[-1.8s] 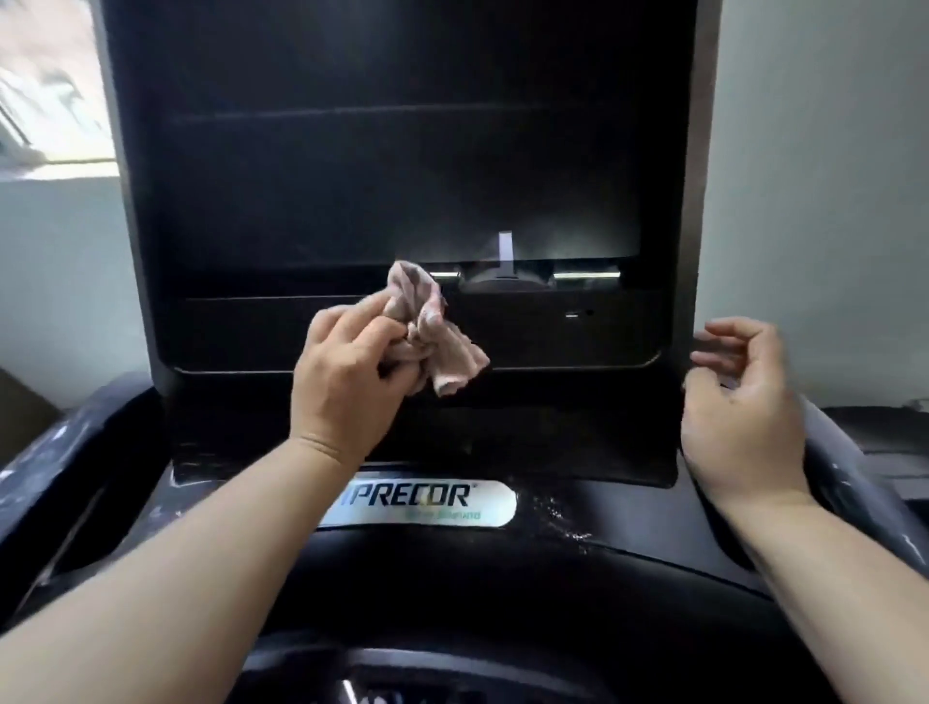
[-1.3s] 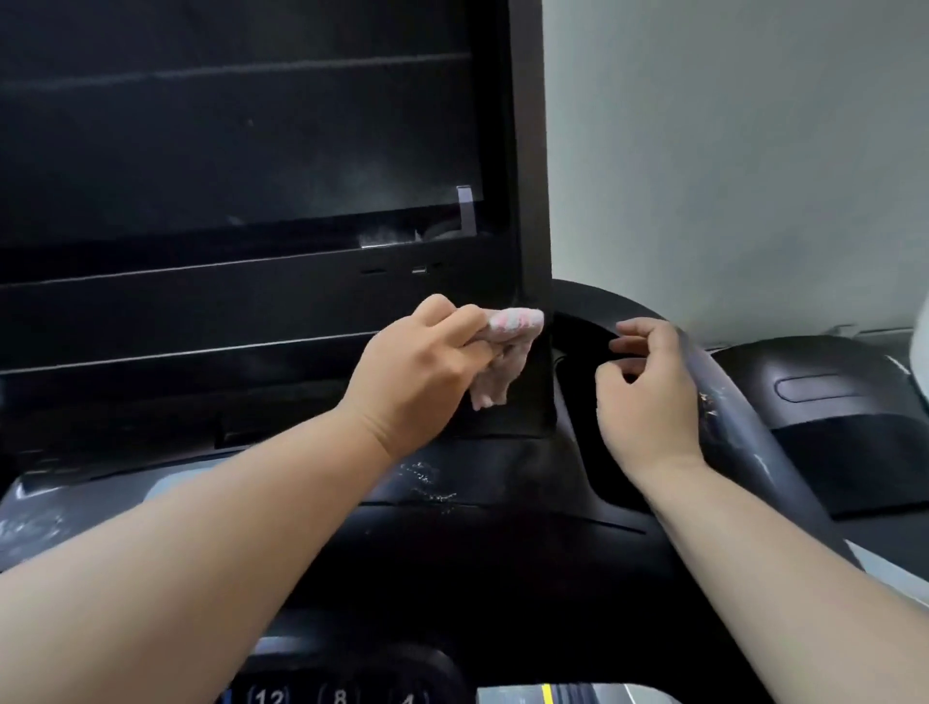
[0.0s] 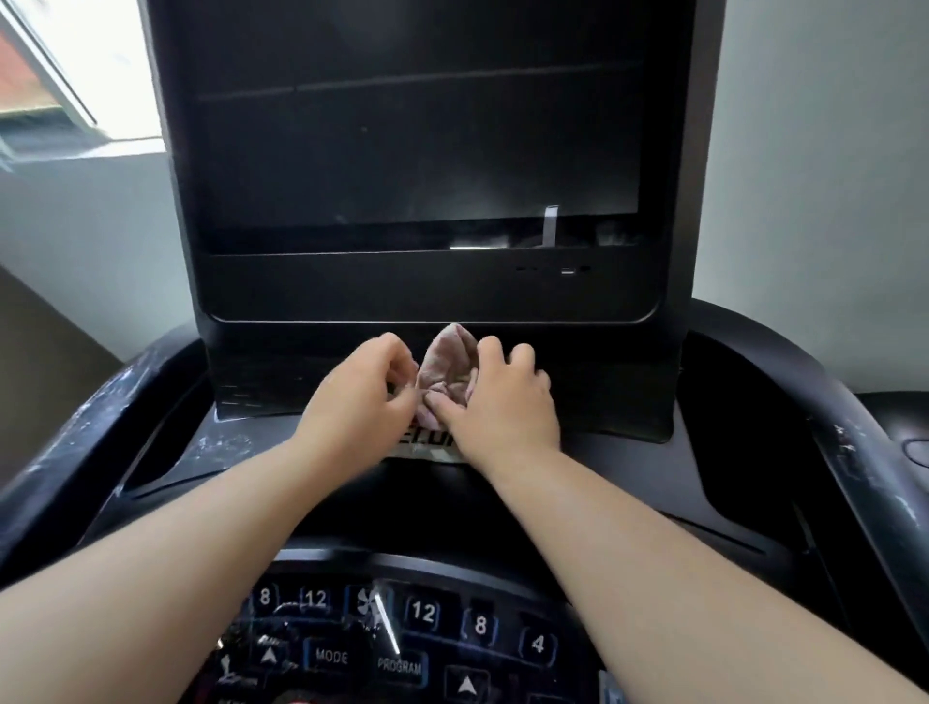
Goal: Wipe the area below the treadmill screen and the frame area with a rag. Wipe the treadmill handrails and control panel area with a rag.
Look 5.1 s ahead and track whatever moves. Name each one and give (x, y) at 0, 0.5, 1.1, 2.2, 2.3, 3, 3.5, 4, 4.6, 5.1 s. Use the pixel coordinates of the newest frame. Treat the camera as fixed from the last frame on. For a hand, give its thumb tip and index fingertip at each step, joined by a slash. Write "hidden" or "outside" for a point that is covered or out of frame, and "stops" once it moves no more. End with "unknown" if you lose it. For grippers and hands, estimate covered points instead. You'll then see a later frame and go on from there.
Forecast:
pink and white rag: (447, 370) (536, 358) (447, 365) (292, 337) (276, 365) (177, 449) (191, 432) (424, 449) (559, 583) (349, 560)
left hand: (410, 386)/(416, 372) (196, 313)/(191, 282) (216, 308)/(213, 297) (166, 320)/(193, 329) (163, 326)/(188, 335) (159, 387)/(170, 378) (184, 444)/(208, 429) (361, 407)/(374, 437) (406, 507)/(400, 542) (247, 551)/(324, 606)
right hand: (433, 388)/(480, 356) (545, 383)/(548, 369) (438, 385)/(457, 369) (292, 347)/(297, 342) (281, 373)/(284, 365) (190, 445)/(190, 435) (202, 425)/(212, 406) (495, 405)/(459, 406) (613, 459)/(585, 451) (481, 550)/(378, 571)

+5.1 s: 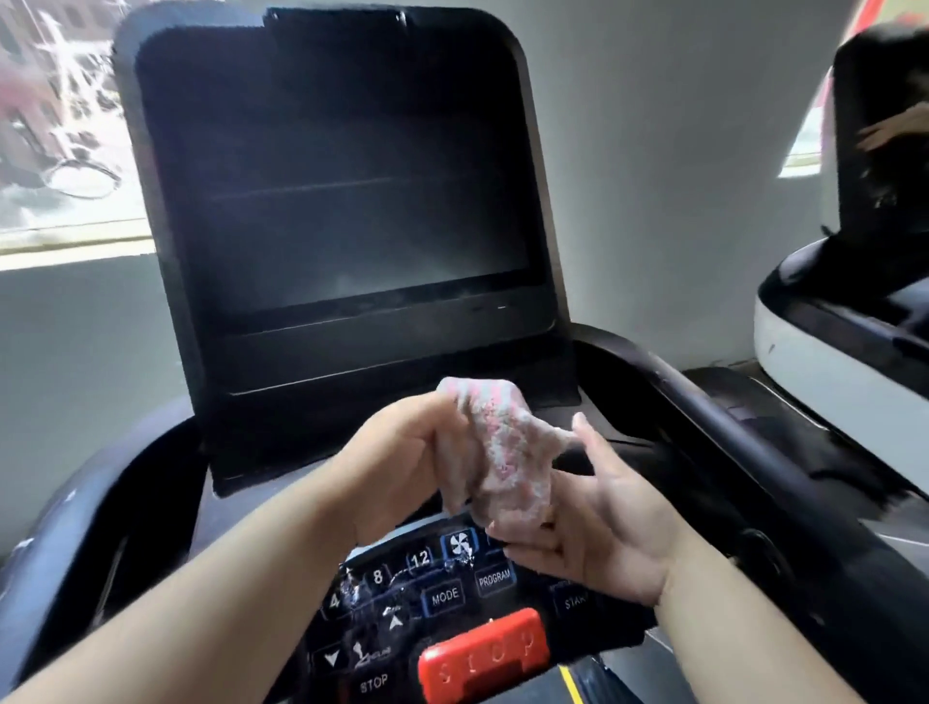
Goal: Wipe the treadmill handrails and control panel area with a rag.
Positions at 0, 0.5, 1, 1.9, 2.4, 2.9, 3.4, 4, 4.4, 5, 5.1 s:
pink and white rag: (495, 450) (557, 491) (609, 403) (575, 373) (590, 394) (677, 477) (681, 471) (637, 420) (588, 375) (616, 378) (630, 397)
left hand: (470, 432)/(500, 466) (582, 440)/(566, 438) (549, 410)/(555, 393) (559, 431)/(555, 399) (557, 426)/(556, 403) (555, 433)/(550, 423) (553, 433)/(550, 410) (556, 431)/(552, 422) (550, 431)/(551, 414) stops
right hand: (557, 420)/(488, 481) (571, 485)/(559, 473) (616, 400)/(598, 388) (590, 396)/(559, 357) (601, 402)/(578, 378) (671, 469)/(675, 476) (677, 480)/(682, 458) (649, 419)/(640, 420) (600, 378)/(603, 375) (630, 378)/(624, 375) (646, 400)/(636, 394)

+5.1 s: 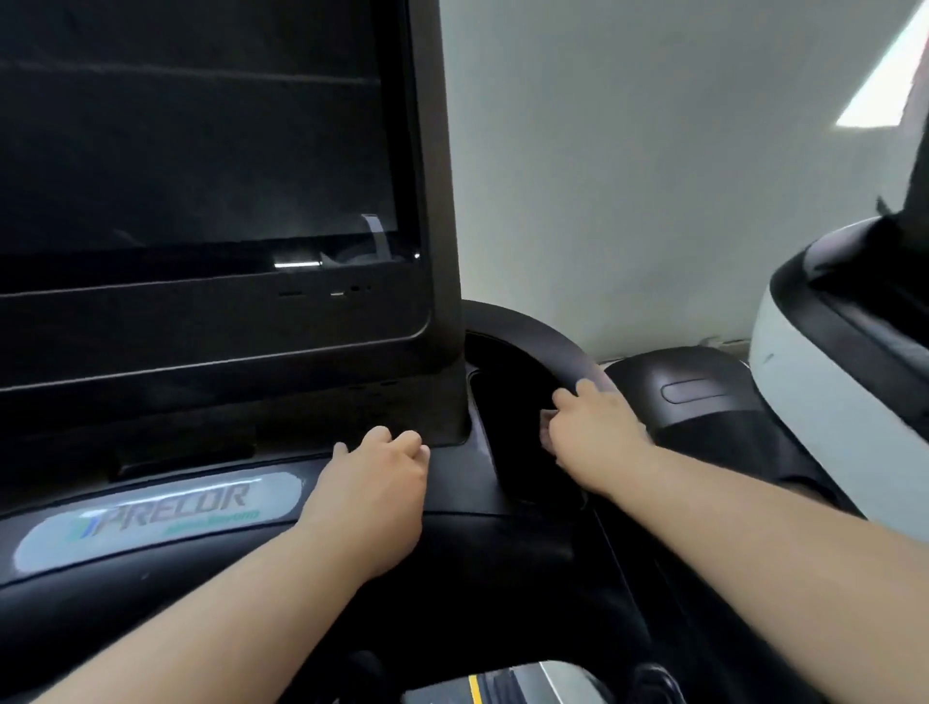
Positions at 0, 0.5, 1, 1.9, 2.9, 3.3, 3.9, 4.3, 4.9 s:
pink and white rag: (547, 431) (588, 554) (574, 562) (533, 575) (509, 510) (493, 539) (402, 549) (501, 559) (201, 564)
left hand: (402, 485)/(422, 448) (410, 487)/(426, 456) (412, 502)/(447, 461) (543, 582)/(562, 533) (518, 527)/(532, 466) (486, 574)/(532, 509) (353, 589)/(431, 569) (482, 601)/(535, 591) (172, 641)/(241, 599)
right hand: (566, 440)/(558, 426) (587, 563)/(594, 539) (564, 603)/(569, 547) (683, 595)/(658, 556) (584, 572)/(567, 549) (658, 574)/(627, 547) (603, 568)/(581, 537) (574, 583)/(558, 537) (469, 549)/(473, 502)

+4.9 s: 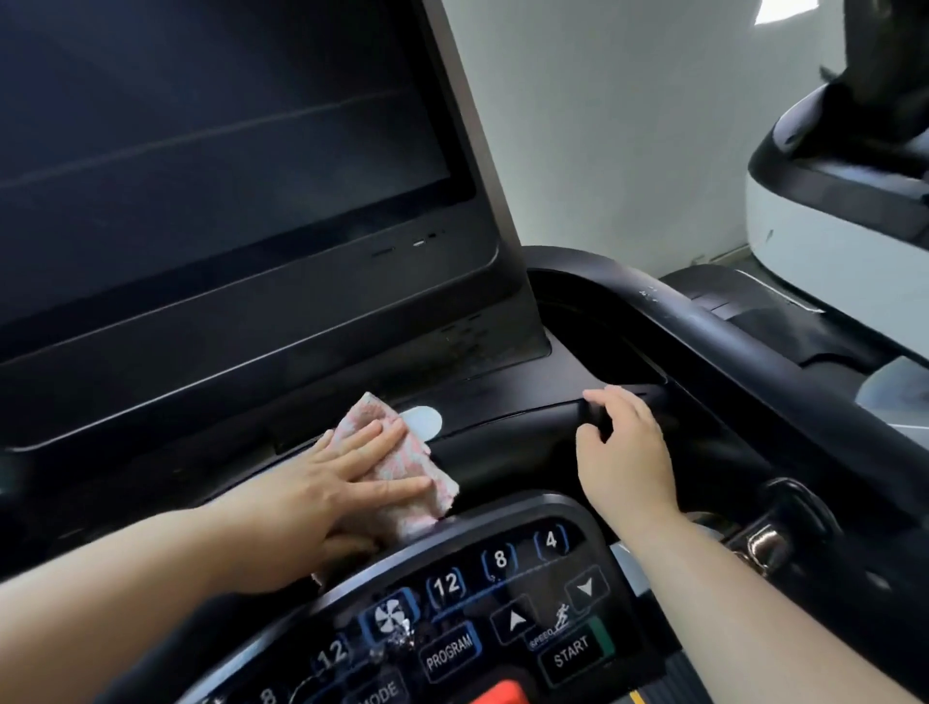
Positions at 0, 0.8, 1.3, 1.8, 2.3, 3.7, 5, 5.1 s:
pink and white rag: (395, 476) (370, 464) (453, 413) (505, 411) (410, 443) (585, 430) (298, 508) (252, 529)
left hand: (391, 544)/(440, 488) (371, 533)/(406, 434) (471, 425)/(482, 368) (522, 442)/(533, 380) (430, 477)/(431, 407) (587, 480)/(629, 427) (293, 549)/(330, 442) (253, 579)/(283, 468)
right hand: (595, 423)/(582, 388) (556, 417)/(547, 387) (609, 403)/(583, 390) (611, 372)/(587, 368) (557, 389)/(535, 393) (759, 555)/(733, 507) (416, 447)/(413, 419) (391, 455)/(404, 425)

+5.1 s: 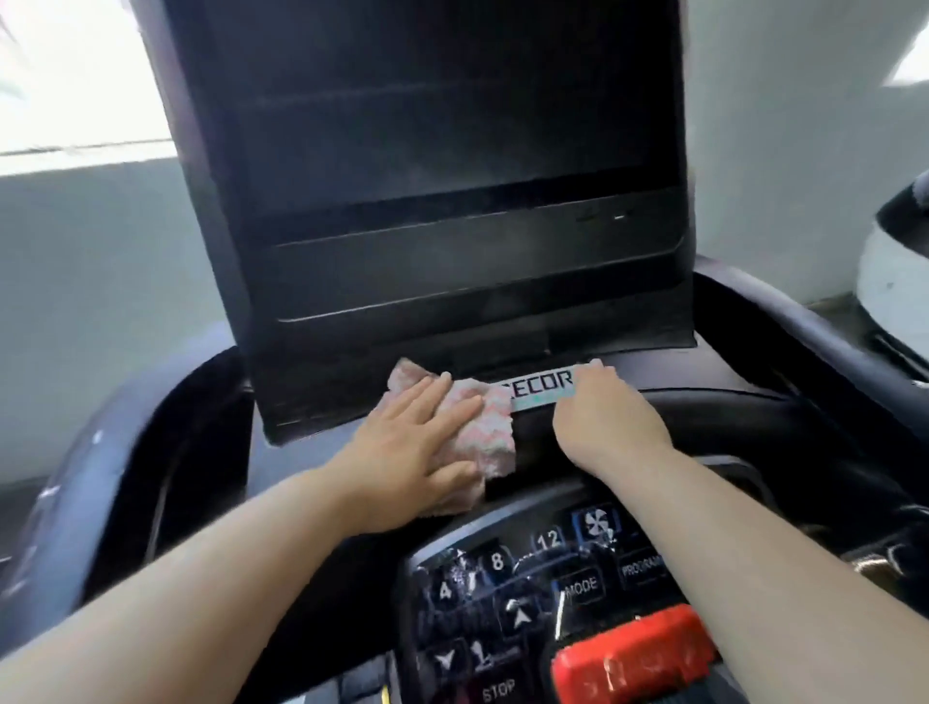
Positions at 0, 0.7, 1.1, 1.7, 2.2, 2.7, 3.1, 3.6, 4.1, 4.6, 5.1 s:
pink and white rag: (462, 430) (472, 406) (429, 415) (481, 372) (419, 440) (415, 475) (414, 468) (452, 440) (340, 474) (304, 464) (245, 392)
left hand: (475, 467)/(480, 387) (478, 425)/(481, 362) (421, 423)/(431, 393) (460, 367)/(469, 363) (429, 469)/(430, 457) (407, 508)/(423, 441) (412, 515)/(428, 449) (461, 496)/(463, 418) (337, 471)/(332, 411) (296, 466)/(254, 429) (244, 386)/(268, 403)
right hand: (577, 397)/(577, 377) (561, 395)/(552, 371) (563, 394)/(553, 366) (562, 390)/(546, 376) (545, 399)/(523, 385) (545, 399)/(525, 383) (543, 403)/(524, 392) (535, 409)/(516, 399) (439, 429)/(426, 419) (431, 431)/(417, 413) (415, 440)/(399, 425)

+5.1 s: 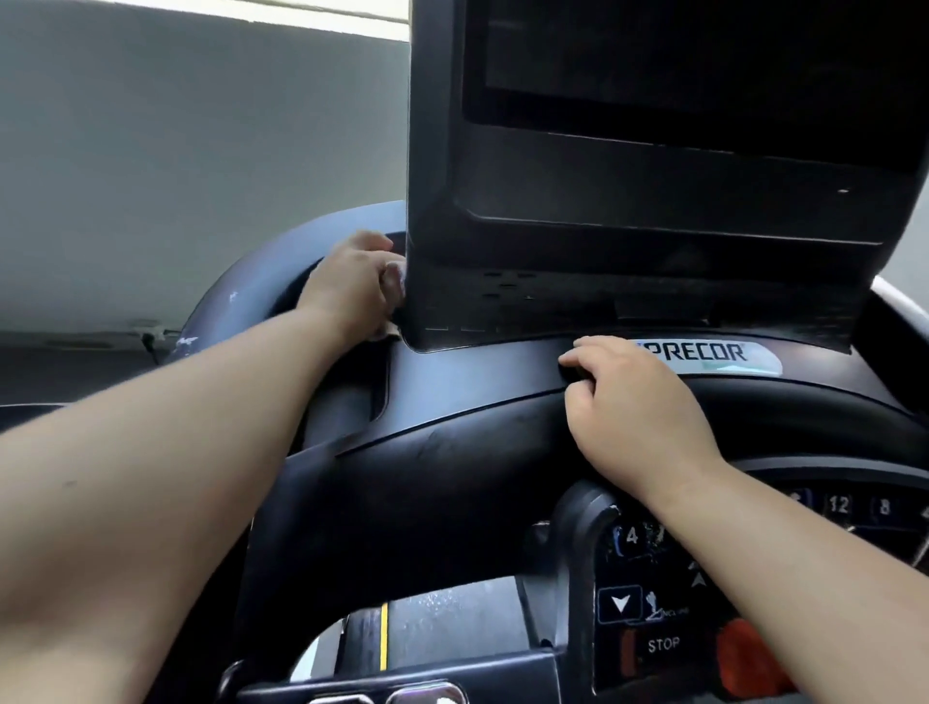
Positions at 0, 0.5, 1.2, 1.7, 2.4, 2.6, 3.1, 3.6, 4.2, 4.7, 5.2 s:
pink and white rag: (392, 286) (470, 418) (346, 498) (417, 468) (339, 587) (374, 517) (373, 460) (310, 442) (337, 339) (311, 429) (392, 336)
left hand: (393, 280)/(410, 304) (448, 432)/(476, 426) (343, 532)/(352, 457) (425, 484)/(375, 423) (300, 610)/(308, 580) (352, 536)/(364, 489) (360, 436)/(352, 443) (335, 525)/(313, 436) (331, 377)/(328, 337) (298, 427)/(299, 398) (388, 302)/(386, 307)
right hand: (587, 376)/(560, 358) (589, 376)/(562, 366) (617, 363)/(581, 357) (527, 394)/(486, 383) (514, 416)/(478, 409) (516, 409)/(483, 407) (538, 386)/(508, 390) (536, 394)/(518, 412) (512, 374)/(486, 382) (456, 365)/(440, 371) (450, 374)/(437, 370)

